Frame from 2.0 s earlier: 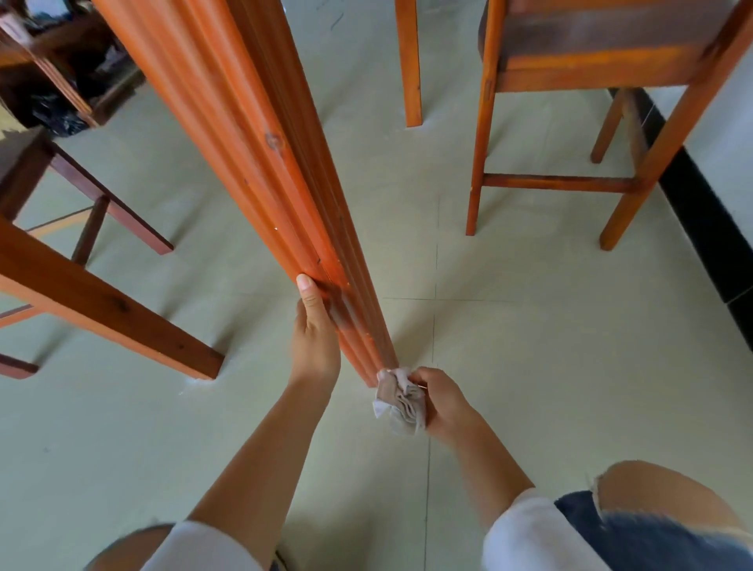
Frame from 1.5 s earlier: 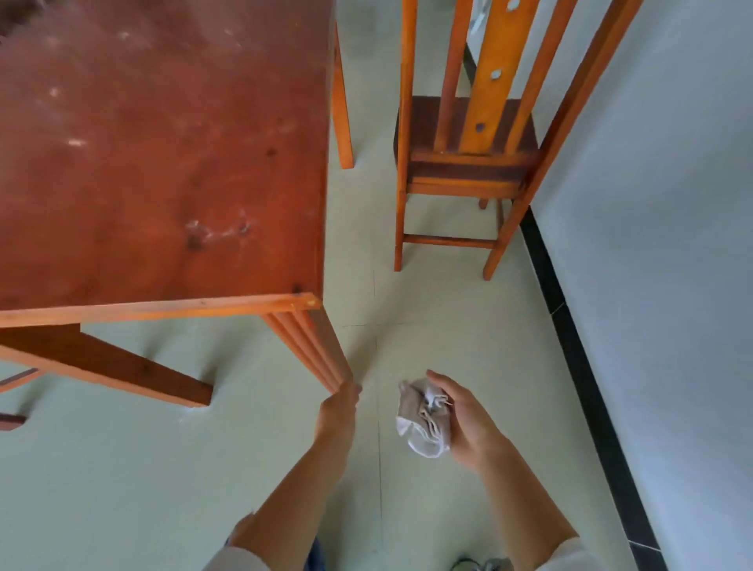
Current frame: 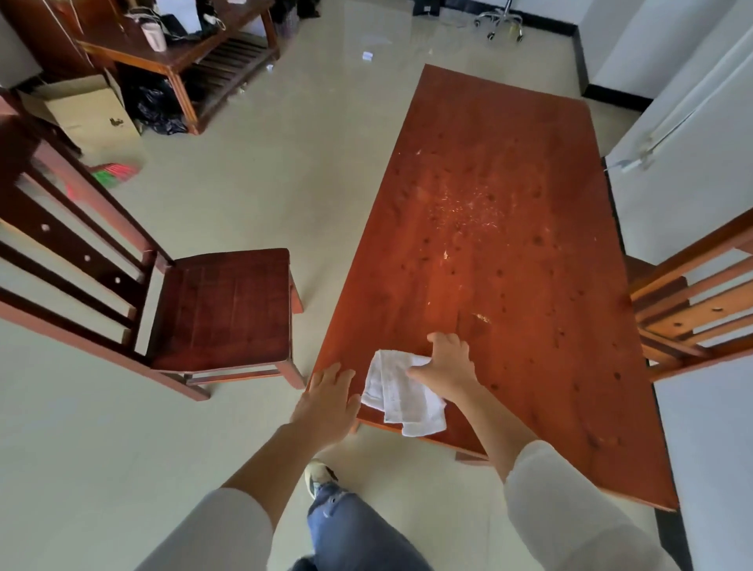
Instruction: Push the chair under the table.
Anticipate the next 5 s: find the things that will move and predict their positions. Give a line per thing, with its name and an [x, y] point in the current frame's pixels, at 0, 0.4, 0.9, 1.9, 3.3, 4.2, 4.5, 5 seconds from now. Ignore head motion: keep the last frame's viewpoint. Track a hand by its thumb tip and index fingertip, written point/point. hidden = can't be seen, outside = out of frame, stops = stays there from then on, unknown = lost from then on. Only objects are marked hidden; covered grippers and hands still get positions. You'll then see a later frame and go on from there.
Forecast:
white cloth: [402, 392] [401, 376] stops
dark red-brown wooden chair: [177, 308] [177, 308] [139, 290] [141, 267] [262, 215] [329, 181] [328, 175] [319, 165]
left hand: [359, 386]/[352, 364] [204, 302]/[203, 286] outside outside/[17, 164] [202, 110]/[242, 124] [310, 85]/[343, 111] [309, 80]/[344, 107] [316, 87]/[343, 112]
right hand: [411, 368]/[426, 338] [246, 300]/[256, 283] outside/[9, 250] outside [200, 161]/[222, 141] [306, 127]/[325, 123] [305, 126]/[322, 123] [300, 102]/[320, 121]

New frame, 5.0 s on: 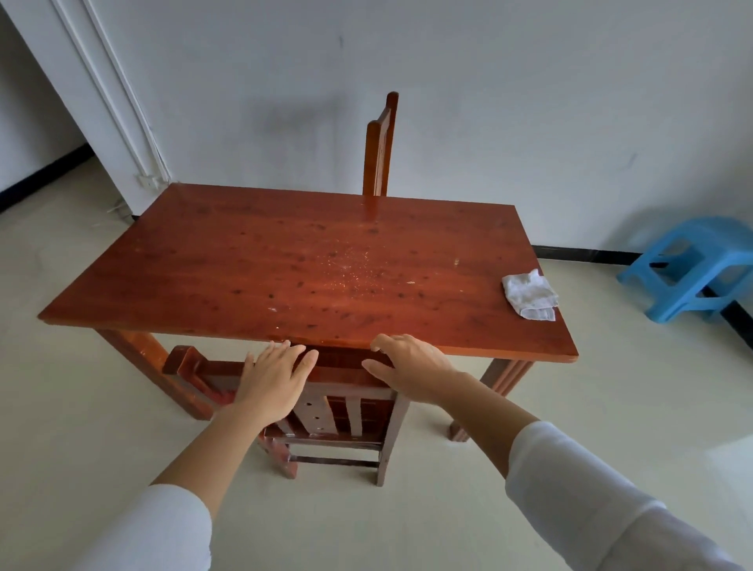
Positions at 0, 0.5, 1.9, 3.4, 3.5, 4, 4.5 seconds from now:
dark red-brown wooden chair: [324, 406] [317, 360] stops
orange-brown wooden chair: [380, 153] [380, 153] [380, 153] [395, 150] [397, 150] stops
left hand: [315, 351]/[304, 343] [574, 332]/[547, 320] [507, 153]/[491, 157] [395, 117]/[388, 124] [402, 116]/[396, 124] [421, 107]/[415, 118] [418, 117]/[410, 121]
right hand: [364, 356]/[371, 341] [632, 358]/[626, 341] [519, 149]/[507, 145] [403, 123]/[387, 125] [405, 124]/[389, 126] [397, 112]/[388, 118] [403, 113]/[383, 125]

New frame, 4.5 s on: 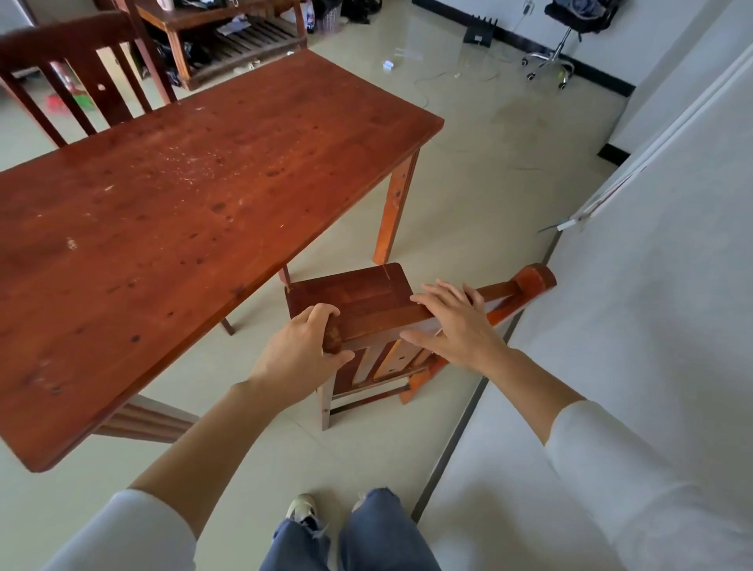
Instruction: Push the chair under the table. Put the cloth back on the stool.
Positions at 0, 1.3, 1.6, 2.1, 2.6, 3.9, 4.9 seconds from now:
orange-brown wooden chair: [382, 347] [365, 278] [367, 270] [355, 268] [344, 270] [222, 327] hidden
left hand: [356, 341]/[341, 303] [348, 276]/[329, 244] [352, 269]/[330, 239] [341, 272]/[319, 243] [312, 281]/[293, 246] outside outside
right hand: [405, 329]/[411, 296] [408, 235]/[391, 222] [410, 223]/[388, 209] [391, 217]/[368, 207] [371, 227]/[350, 209] [59, 273]/[58, 252] outside

